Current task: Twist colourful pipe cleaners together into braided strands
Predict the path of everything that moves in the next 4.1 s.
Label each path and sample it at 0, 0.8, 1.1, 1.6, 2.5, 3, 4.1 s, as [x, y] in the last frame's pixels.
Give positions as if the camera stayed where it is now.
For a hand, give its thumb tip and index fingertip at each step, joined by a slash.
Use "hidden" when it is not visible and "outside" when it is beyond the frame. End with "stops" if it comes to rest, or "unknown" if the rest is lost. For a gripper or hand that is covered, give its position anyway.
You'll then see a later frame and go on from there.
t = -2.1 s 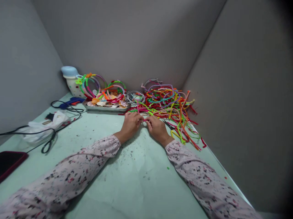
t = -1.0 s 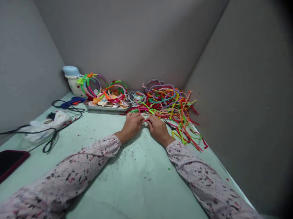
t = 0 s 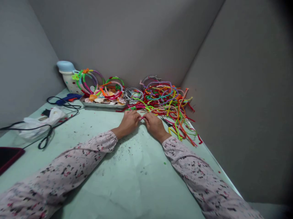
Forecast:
thin white headband: hidden hidden hidden hidden [136, 111] [138, 110] [143, 110]
left hand: [141, 118]/[141, 120] [140, 117]/[141, 118] [140, 118]/[140, 120] [141, 117]/[142, 116] [142, 119]/[143, 116] [142, 118]/[145, 115] [144, 119]/[146, 113]
right hand: [144, 119]/[143, 118] [145, 118]/[142, 117] [144, 119]/[141, 116] [145, 118]/[142, 117] [147, 116]/[145, 115] [149, 115]/[147, 114] [151, 113]/[149, 112]

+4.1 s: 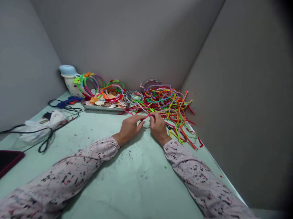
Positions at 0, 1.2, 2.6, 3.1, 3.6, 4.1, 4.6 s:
pink pipe cleaner: [144, 118] [143, 121] [142, 117] [142, 116] [139, 124] [138, 127] [137, 127]
thin white headband: [143, 113] hidden [143, 126] [143, 110] [142, 127] hidden hidden
left hand: [144, 122]/[146, 117] [143, 121]/[143, 120] [139, 116]/[140, 113] [141, 122]/[143, 121] [142, 117]/[141, 113] [143, 119]/[142, 118] [143, 120]/[142, 118]
right hand: [152, 117]/[149, 115] [145, 121]/[143, 119] [147, 119]/[145, 117] [153, 116]/[151, 114] [148, 119]/[145, 118] [146, 120]/[144, 120] [146, 120]/[144, 120]

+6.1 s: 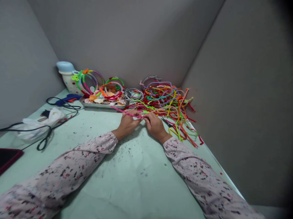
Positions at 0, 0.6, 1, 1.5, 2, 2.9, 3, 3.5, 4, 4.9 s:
pink pipe cleaner: [134, 116] [136, 115] [136, 114] [136, 114] [136, 114] [137, 114] [137, 114] [137, 114] [139, 114] [140, 114]

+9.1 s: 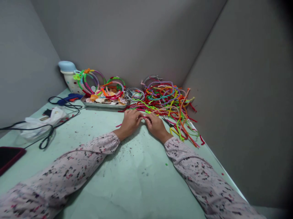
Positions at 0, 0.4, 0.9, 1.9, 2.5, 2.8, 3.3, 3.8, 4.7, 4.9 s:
thin white headband: hidden hidden hidden hidden hidden hidden [142, 122] [138, 111] stops
left hand: [142, 118]/[143, 117] [143, 118]/[142, 119] [143, 118]/[143, 117] [143, 118]/[142, 119] [144, 118]/[142, 119] [143, 118]/[142, 119] [138, 113]/[137, 108] [143, 116]/[143, 115] [144, 118]/[142, 121] [144, 118]/[142, 121]

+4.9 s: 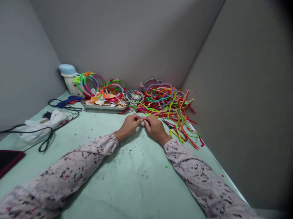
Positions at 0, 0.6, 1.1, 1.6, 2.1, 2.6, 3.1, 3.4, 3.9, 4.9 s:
pink pipe cleaner: [142, 119] [142, 120] [138, 124] [138, 124] [137, 127] [140, 124] [141, 118] [140, 115] [140, 113] [140, 112]
thin white headband: [136, 114] [137, 115] [142, 113] [143, 115] [143, 116] [143, 116] hidden hidden hidden hidden
left hand: [143, 119]/[141, 123] [143, 119]/[140, 123] [137, 113]/[138, 110] [141, 120]/[142, 118] [142, 120]/[142, 118] [142, 121]/[141, 119] stops

